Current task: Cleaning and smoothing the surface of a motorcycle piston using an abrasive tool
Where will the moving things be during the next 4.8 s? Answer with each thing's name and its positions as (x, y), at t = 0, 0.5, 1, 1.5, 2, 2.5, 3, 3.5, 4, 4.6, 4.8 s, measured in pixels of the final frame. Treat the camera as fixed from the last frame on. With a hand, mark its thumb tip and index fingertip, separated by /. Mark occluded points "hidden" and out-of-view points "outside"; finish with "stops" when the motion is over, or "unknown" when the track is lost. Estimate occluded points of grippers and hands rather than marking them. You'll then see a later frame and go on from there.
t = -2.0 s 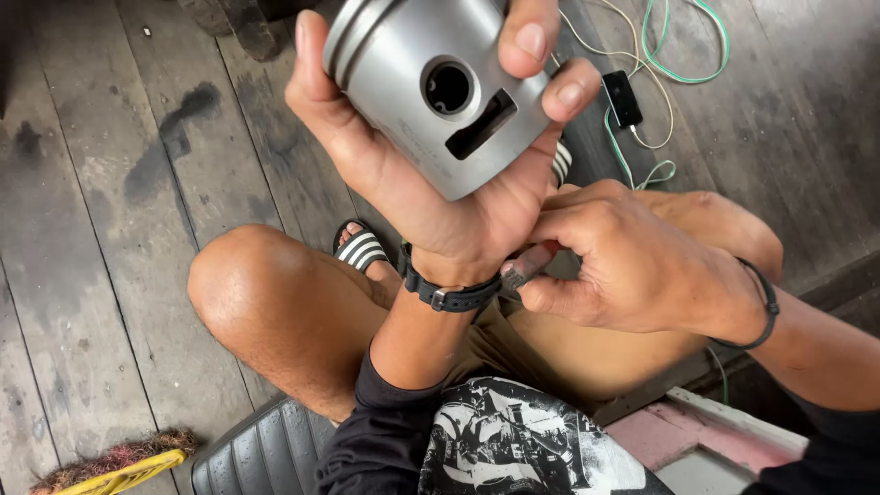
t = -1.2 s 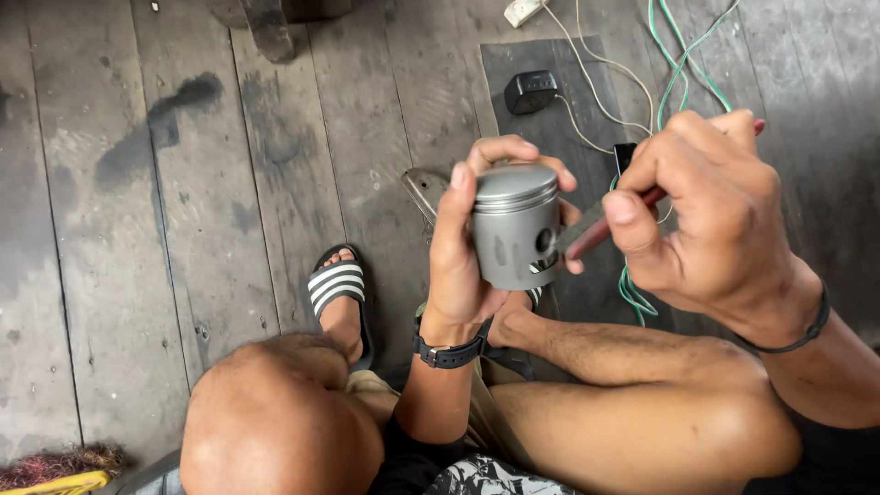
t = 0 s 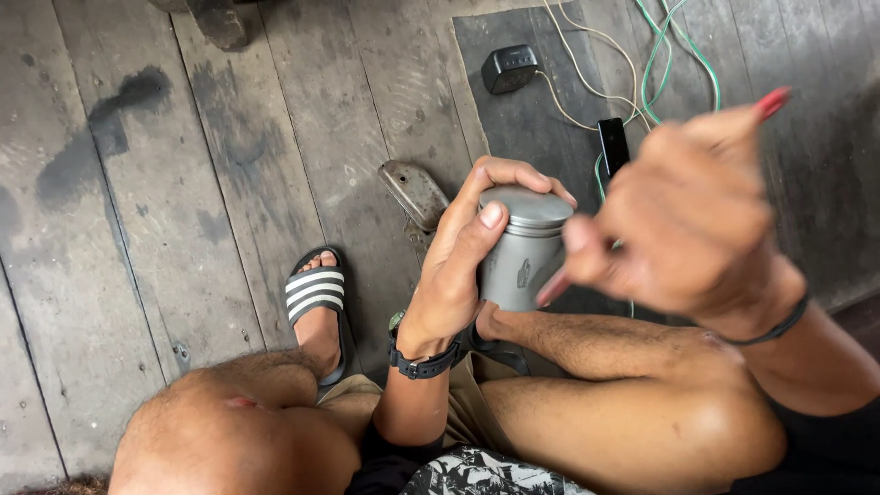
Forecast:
silver motorcycle piston: (524, 247) (533, 249) (548, 264) stops
flat red abrasive file: (660, 199) (671, 203) (673, 221) (695, 199) (671, 224) (693, 204) (674, 225) (699, 202) (674, 225) (688, 206) (663, 227)
left hand: (498, 207)/(541, 194) (512, 211)/(551, 195) (528, 225)/(573, 208) (533, 223)/(568, 213) (539, 225)/(575, 211) (538, 222)/(573, 211) (541, 225)/(579, 213) (531, 224)/(570, 212) stops
right hand: (576, 228)/(638, 242) (584, 226)/(645, 247) (580, 256)/(642, 271) (600, 225)/(672, 251) (577, 253)/(636, 270) (601, 228)/(664, 256) (582, 254)/(643, 273) (599, 223)/(678, 253) (579, 248)/(639, 277) (594, 218)/(658, 251) (566, 258)/(624, 274)

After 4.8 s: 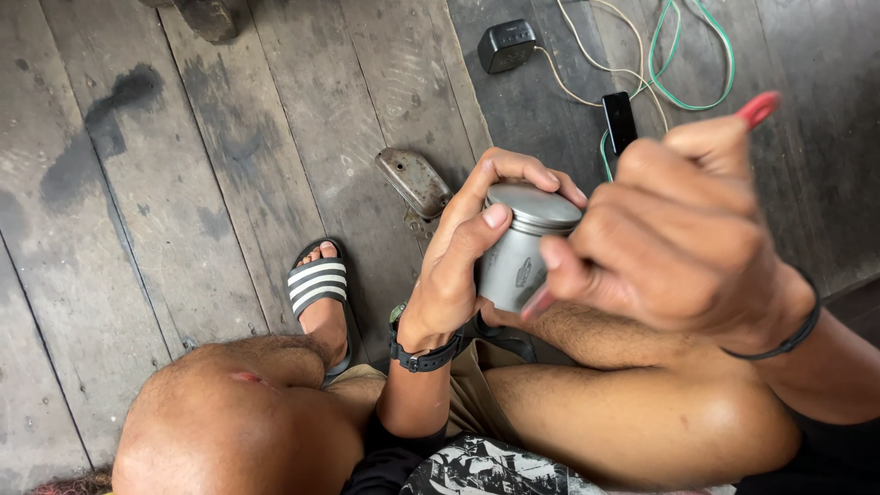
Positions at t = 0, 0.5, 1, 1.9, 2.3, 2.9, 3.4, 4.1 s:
silver motorcycle piston: (527, 247) (528, 242) (524, 243) (492, 222) (483, 226) (487, 230) (489, 230) (475, 225)
flat red abrasive file: (649, 206) (653, 197) (641, 204) (593, 221) (566, 255) (570, 266) (580, 239) (543, 280)
left hand: (505, 209)/(549, 195) (508, 204)/(550, 188) (505, 203)/(547, 190) (464, 184)/(506, 164) (451, 187)/(494, 167) (456, 192)/(504, 172) (461, 192)/(505, 174) (444, 186)/(488, 173)
right hand: (546, 243)/(611, 257) (581, 183)/(630, 195) (538, 246)/(615, 254) (580, 233)/(570, 195) (552, 264)/(524, 247) (557, 275)/(525, 257) (565, 251)/(543, 236) (537, 290)/(495, 275)

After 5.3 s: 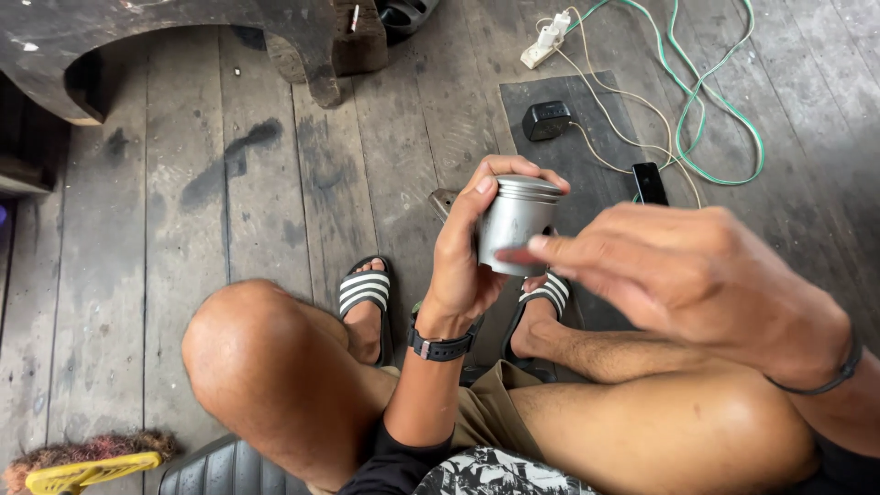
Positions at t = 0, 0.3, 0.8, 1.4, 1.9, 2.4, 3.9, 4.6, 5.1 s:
silver motorcycle piston: (518, 224) (518, 262) (524, 308) (621, 332) (572, 353) (582, 377) (581, 384) (594, 392) (576, 388)
flat red abrasive file: (580, 260) (591, 304) (607, 374) (731, 393) (686, 363) (666, 411) (673, 423) (658, 447) (648, 445)
left hand: (491, 181)/(535, 178) (489, 214)/(532, 207) (485, 256)/(540, 248) (596, 274)/(657, 270) (553, 305)/(600, 297) (563, 339)/(608, 320) (562, 348)/(604, 321) (576, 359)/(618, 335) (553, 348)/(602, 325)
right hand: (567, 276)/(538, 250) (575, 318)/(537, 294) (564, 424)/(565, 368) (701, 399)/(680, 380) (668, 367)/(651, 349) (658, 416)/(636, 397) (661, 435)/(642, 409) (648, 452)/(618, 432) (634, 444)/(609, 428)

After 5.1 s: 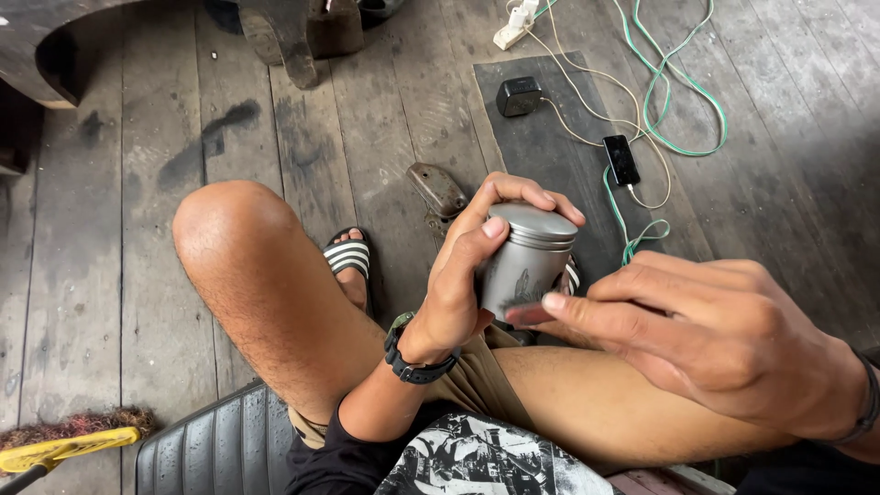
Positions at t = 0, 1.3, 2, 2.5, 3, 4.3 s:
silver motorcycle piston: (525, 264) (519, 256) (513, 228) (510, 225) (514, 228) (514, 232)
flat red abrasive file: (594, 315) (607, 285) (582, 261) (573, 268) (594, 235) (579, 277)
left hand: (501, 220)/(549, 209) (488, 210)/(533, 203) (489, 188)/(526, 182) (490, 188)/(530, 164) (498, 189)/(532, 179) (498, 194)/(533, 188)
right hand: (584, 323)/(557, 299) (601, 296)/(571, 278) (564, 273)/(538, 251) (563, 279)/(535, 260) (577, 240)/(554, 225) (565, 290)/(537, 268)

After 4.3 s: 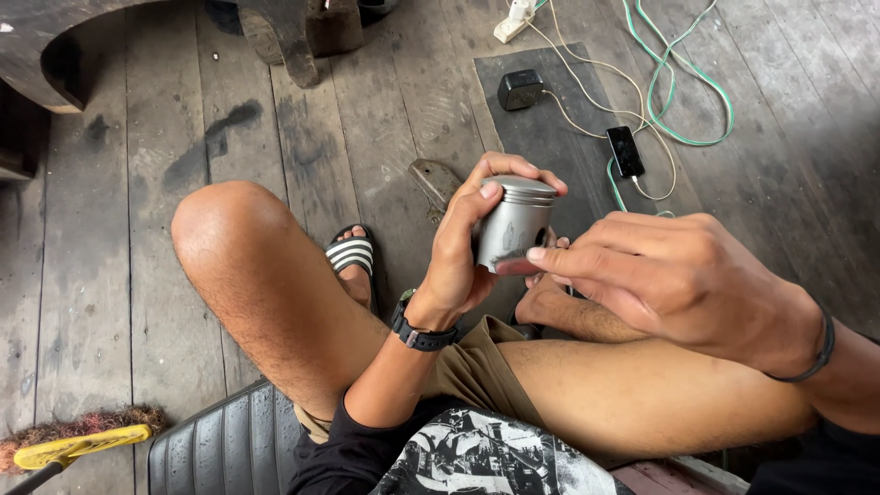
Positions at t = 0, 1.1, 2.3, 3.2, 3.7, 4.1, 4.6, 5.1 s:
silver motorcycle piston: (514, 224) (517, 225) (517, 227) (497, 219) (498, 220) (501, 220) (505, 220) (510, 219)
flat red abrasive file: (580, 268) (597, 240) (597, 252) (574, 245) (587, 219) (577, 260) (584, 242) (587, 232)
left hand: (497, 186)/(533, 180) (499, 185)/(532, 179) (496, 187)/(533, 179) (478, 181)/(511, 171) (479, 181)/(512, 171) (480, 181)/(516, 174) (483, 181)/(521, 173) (499, 183)/(528, 174)
right hand: (566, 282)/(537, 261) (574, 250)/(557, 230) (577, 268)/(556, 240) (556, 251)/(532, 233) (569, 229)/(560, 210) (562, 273)/(539, 250) (561, 253)/(542, 232) (574, 238)/(554, 222)

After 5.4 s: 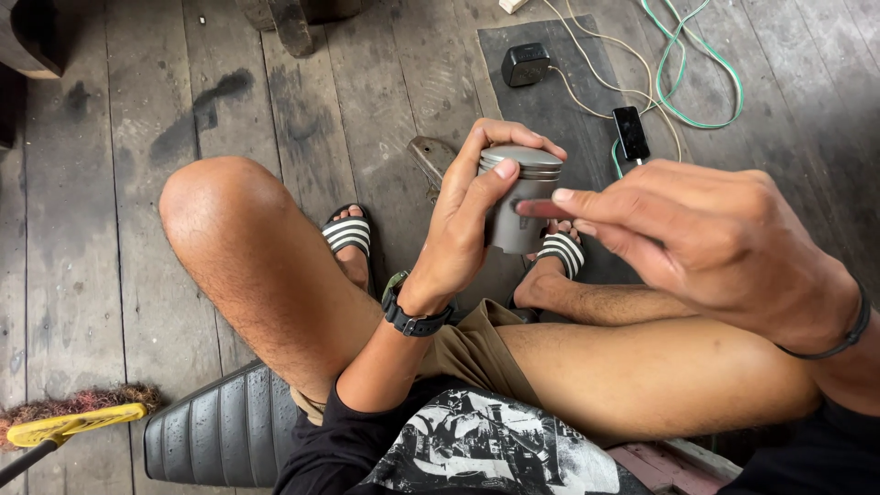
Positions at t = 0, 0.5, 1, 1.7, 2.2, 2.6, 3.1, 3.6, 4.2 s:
flat red abrasive file: (605, 217) (593, 227) (589, 242) (599, 221) (587, 247) (605, 213) (588, 250) (585, 251) (581, 255)
right hand: (591, 220)/(572, 201) (572, 233)/(556, 215) (571, 254)/(548, 233) (577, 234)/(564, 209) (568, 263)/(552, 239) (590, 223)/(574, 199) (571, 261)/(550, 240) (567, 270)/(550, 243) (562, 275)/(548, 250)

